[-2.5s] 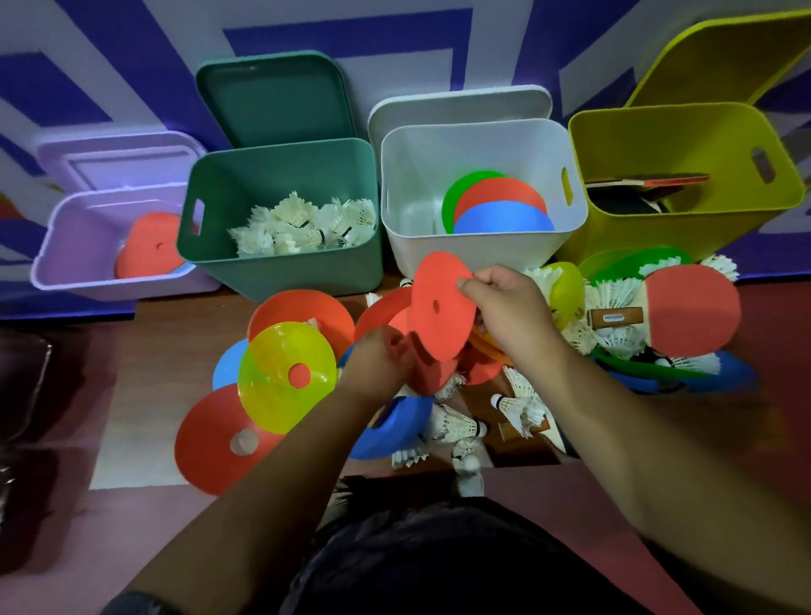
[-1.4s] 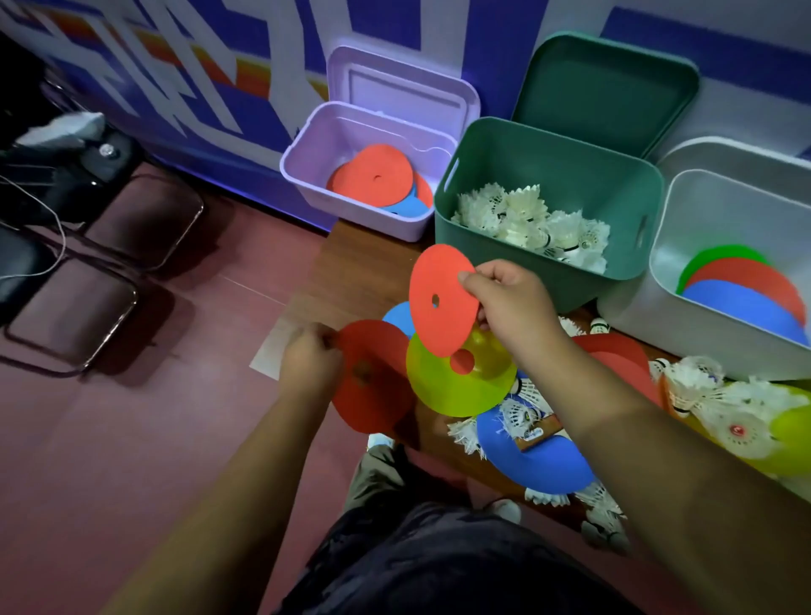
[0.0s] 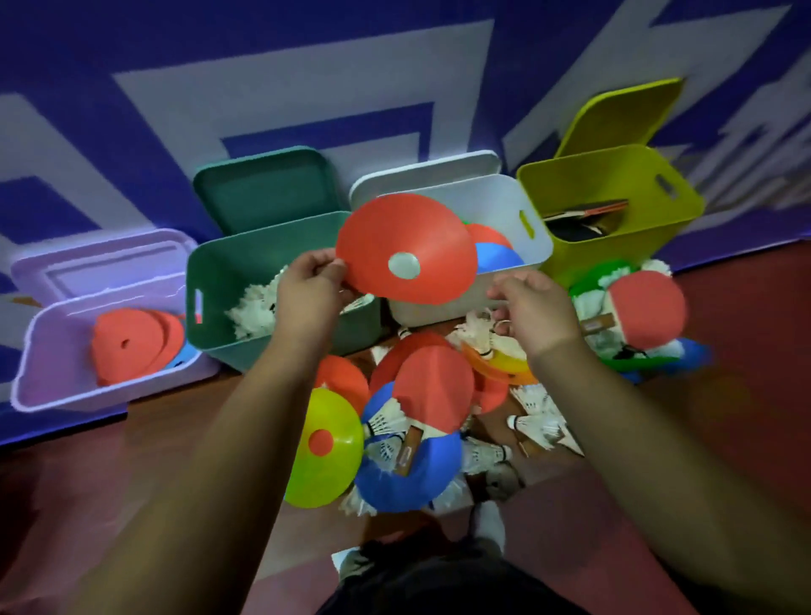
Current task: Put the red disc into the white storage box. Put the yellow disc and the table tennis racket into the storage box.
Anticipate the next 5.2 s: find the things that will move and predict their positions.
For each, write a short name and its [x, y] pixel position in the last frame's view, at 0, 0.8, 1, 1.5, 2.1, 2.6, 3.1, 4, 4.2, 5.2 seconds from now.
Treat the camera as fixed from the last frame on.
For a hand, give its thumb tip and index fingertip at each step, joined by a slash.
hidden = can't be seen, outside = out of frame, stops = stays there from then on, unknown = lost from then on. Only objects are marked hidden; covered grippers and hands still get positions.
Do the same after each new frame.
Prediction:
red cone disc: [405, 250] [477, 232] stops
yellow cone disc: [318, 446] [341, 446] [318, 430] [315, 433] [304, 387] [361, 310] [518, 247] [672, 225] stops
table tennis racket: [432, 391] [448, 389] [445, 391] [422, 391] [417, 365] [480, 321] [625, 287] [707, 184] [667, 193] [677, 202]
yellow cone disc: [507, 359] [507, 359] [507, 359] [507, 359] [507, 359] [507, 359] [507, 359] [507, 359] [507, 359] [574, 323]
left hand: [341, 268]/[348, 261] [360, 394]/[363, 388] [348, 449]/[345, 440] [367, 458]/[341, 452] [297, 407]/[290, 396] [358, 314]/[358, 300] [467, 302]/[466, 283] [576, 284]/[568, 274] [567, 300]/[561, 291] [566, 350]/[555, 340]
right hand: [505, 287]/[496, 285] [472, 387]/[478, 392] [464, 395]/[470, 394] [436, 375]/[445, 386] [445, 335]/[457, 354] [518, 301]/[523, 328] [664, 276]/[650, 298] [695, 191]/[692, 199] [658, 212]/[648, 212] [610, 334]/[591, 318]

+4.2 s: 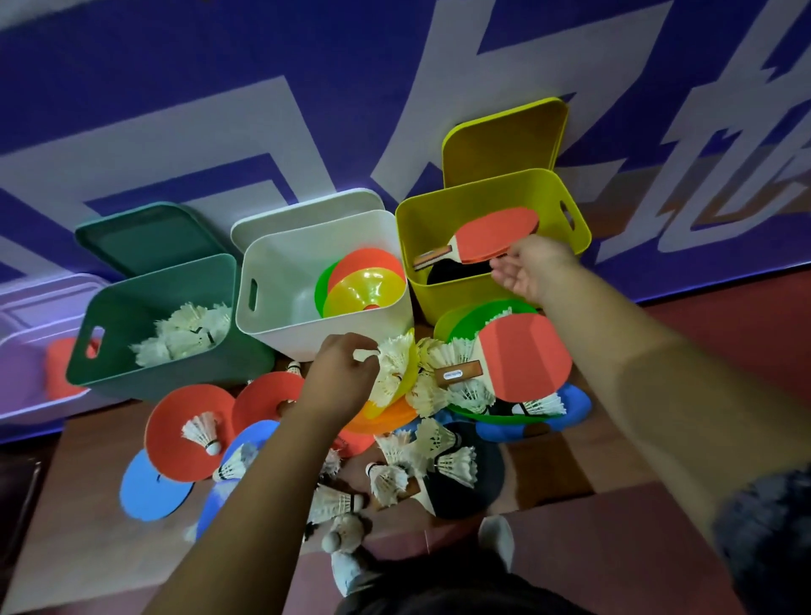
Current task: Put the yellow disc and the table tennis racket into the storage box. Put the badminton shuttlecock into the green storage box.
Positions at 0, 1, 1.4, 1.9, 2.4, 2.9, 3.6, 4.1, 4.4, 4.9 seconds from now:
table tennis racket: [492, 236] [484, 255] stops
yellow cone disc: [399, 374] [408, 373] [408, 365] [394, 340] [385, 326] [372, 291] [341, 279] [359, 281] stops
table tennis racket: [520, 358] [523, 353] [532, 321] [506, 336] [484, 325] [484, 344] [446, 341] [442, 297] [450, 238] [445, 248]
left hand: [368, 355]/[372, 343] [397, 402]/[394, 390] [403, 394]/[398, 400] [379, 322]/[377, 337] [368, 302]/[363, 328] [345, 258]/[357, 273] [306, 250]/[315, 261] [338, 307]/[342, 285] [345, 324]/[358, 312] [365, 378]/[378, 369]
right hand: [509, 252]/[503, 251] [464, 383]/[447, 365] [473, 337]/[460, 313] [494, 294]/[501, 263] [491, 283]/[504, 255] [461, 276]/[455, 261] [405, 273]/[435, 287] [450, 236]/[463, 247] [511, 193]/[506, 201] [504, 244]/[523, 227]

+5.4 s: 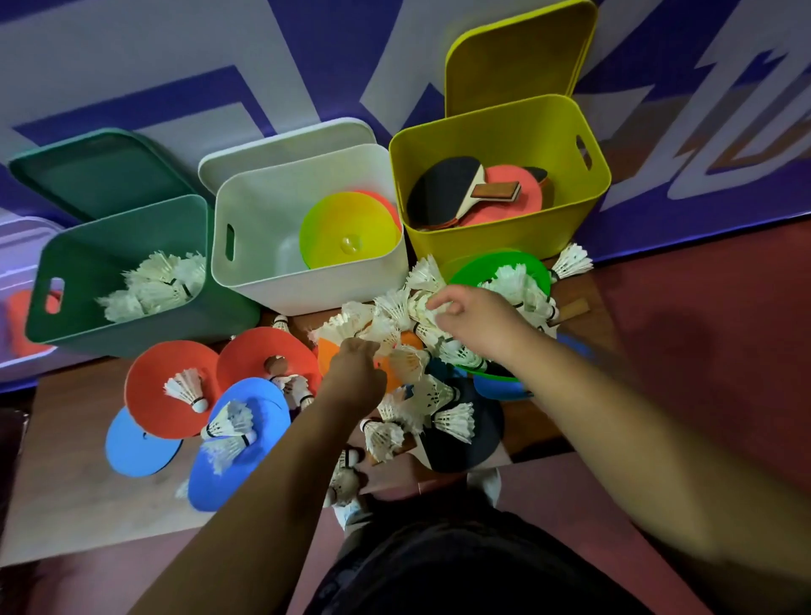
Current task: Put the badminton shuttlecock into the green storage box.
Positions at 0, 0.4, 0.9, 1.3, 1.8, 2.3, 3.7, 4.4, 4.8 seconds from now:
white shuttlecock: hidden hidden [412, 339] [415, 337] [412, 328] [420, 324] [247, 304] [196, 244] [196, 244]
left hand: [373, 374]/[373, 348] [371, 372]/[378, 339] [362, 356]/[371, 341] [377, 351]/[381, 334] [383, 351]/[374, 350] [379, 348]/[377, 347] [39, 335]/[52, 322] [102, 410]/[115, 391] [155, 412]/[163, 392]
right hand: [438, 318]/[425, 308] [408, 360]/[401, 356] [425, 332]/[420, 323] [430, 325]/[424, 320] [428, 316]/[419, 312] [439, 329]/[430, 321] [152, 317]/[140, 319] [124, 331]/[110, 335] [201, 432]/[227, 426]

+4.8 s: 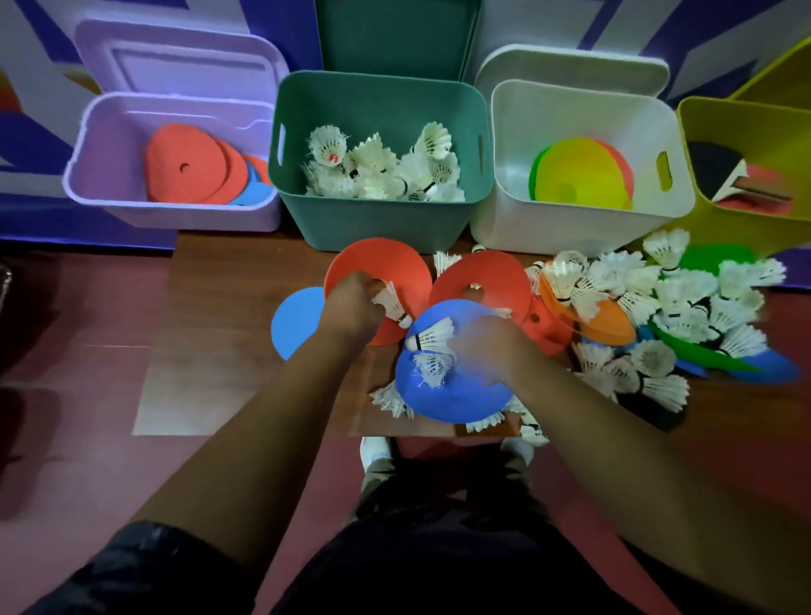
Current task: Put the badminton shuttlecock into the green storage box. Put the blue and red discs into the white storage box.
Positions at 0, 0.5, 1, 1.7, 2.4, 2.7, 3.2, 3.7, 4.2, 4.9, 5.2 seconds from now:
white shuttlecock: [390, 303] [403, 315] [394, 277] [380, 152] hidden hidden hidden hidden hidden hidden hidden
white shuttlecock: [432, 337] [428, 340] [466, 233] [422, 157] hidden hidden hidden hidden hidden hidden hidden
white shuttlecock: [433, 368] [433, 368] [433, 368] [433, 368] [433, 368] [433, 368] [434, 366] [455, 311] [484, 111] [482, 161] hidden
white shuttlecock: [390, 399] [390, 399] [390, 399] [390, 399] [390, 399] [390, 399] [392, 399] [371, 344] [382, 248] [446, 160] hidden
left hand: [371, 308]/[369, 290] [383, 310]/[381, 298] [378, 278]/[375, 292] [368, 150]/[365, 163] [372, 268]/[380, 268] [373, 327]/[380, 326] [385, 402]/[382, 394] [347, 349]/[347, 366] [363, 249]/[357, 265] [453, 182]/[444, 189] [454, 292]/[460, 302]
right hand: [454, 342]/[464, 342] [453, 343]/[450, 348] [495, 226]/[488, 231] [501, 220]/[483, 213] [473, 277]/[463, 280] [432, 311]/[438, 310] [442, 359]/[451, 342] [480, 304]/[471, 305] [535, 117]/[538, 101] [585, 250]/[572, 259] [566, 302]/[554, 307]

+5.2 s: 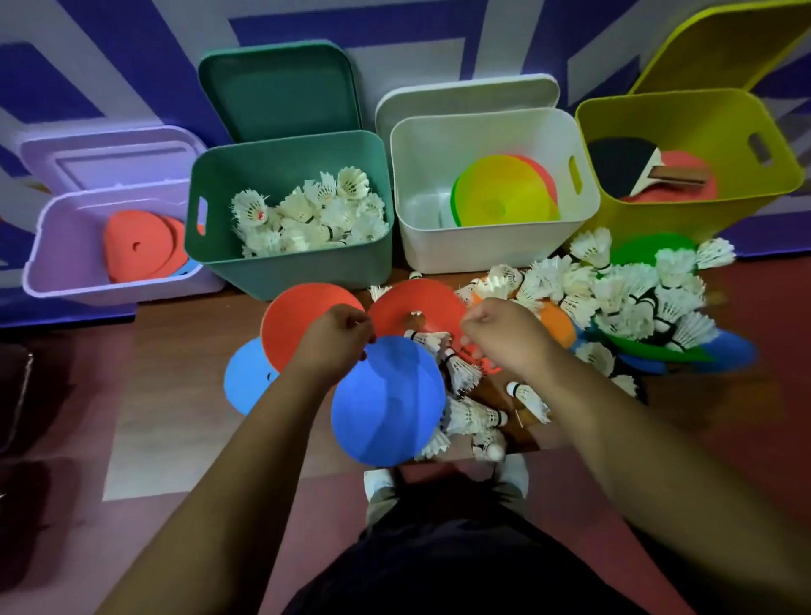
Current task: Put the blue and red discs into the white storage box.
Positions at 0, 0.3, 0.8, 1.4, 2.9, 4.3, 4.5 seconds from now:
blue cone disc: [387, 404] [389, 408] [393, 410] [372, 316] [509, 189] stops
blue cone disc: [403, 344] [395, 350] [381, 347] [433, 210] [459, 193] stops
red cone disc: [418, 313] [418, 313] [418, 313] [418, 313] [417, 324] [401, 290] [417, 286]
left hand: [365, 330]/[372, 339] [346, 389]/[343, 398] [351, 440]/[346, 444] [321, 352]/[321, 360] [379, 358]/[386, 361] [267, 368]/[271, 362] [258, 361]/[265, 356]
right hand: [470, 325]/[460, 331] [438, 374]/[454, 386] [446, 365]/[451, 381] [520, 210]/[511, 229] [475, 330]/[467, 340] [439, 260]/[435, 259] [469, 243]/[463, 245]

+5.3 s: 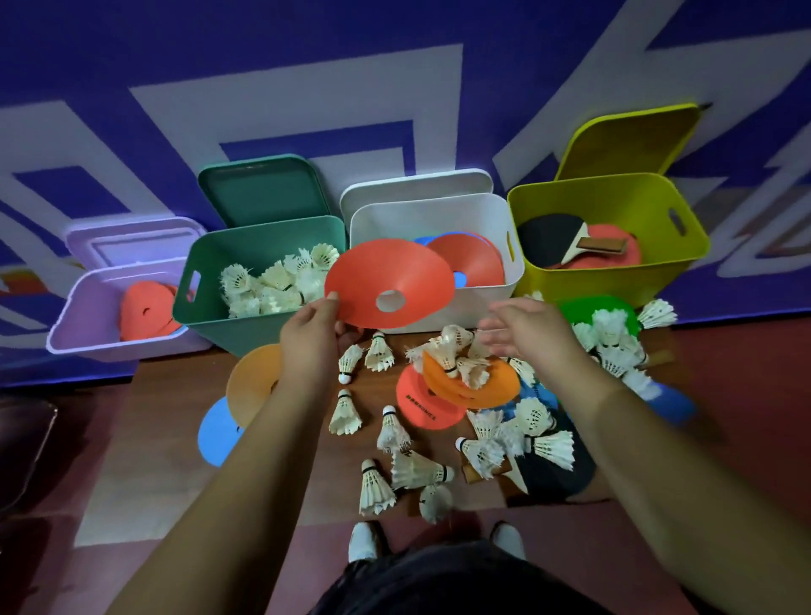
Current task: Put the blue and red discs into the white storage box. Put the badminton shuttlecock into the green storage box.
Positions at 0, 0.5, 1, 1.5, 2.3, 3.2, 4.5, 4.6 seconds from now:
red cone disc: [389, 284] [457, 264] stops
white shuttlecock: [345, 413] [345, 413] [345, 413] [345, 413] [381, 388] [209, 278] hidden hidden
white shuttlecock: [350, 361] [350, 361] [350, 361] [350, 361] [353, 357] [237, 351] [215, 261] [215, 261]
left hand: [335, 299]/[342, 316] [373, 316]/[372, 307] [261, 391]/[264, 391] [262, 425]/[269, 428] [349, 368]/[339, 348] [226, 359]/[218, 363] [294, 374]/[298, 373] [321, 400]/[323, 398]
right hand: [501, 312]/[489, 310] [511, 324]/[493, 322] [389, 346]/[379, 351] [349, 422]/[353, 419] [393, 390]/[400, 405] [214, 284]/[236, 310] [360, 353]/[358, 366] [370, 369]/[376, 387]

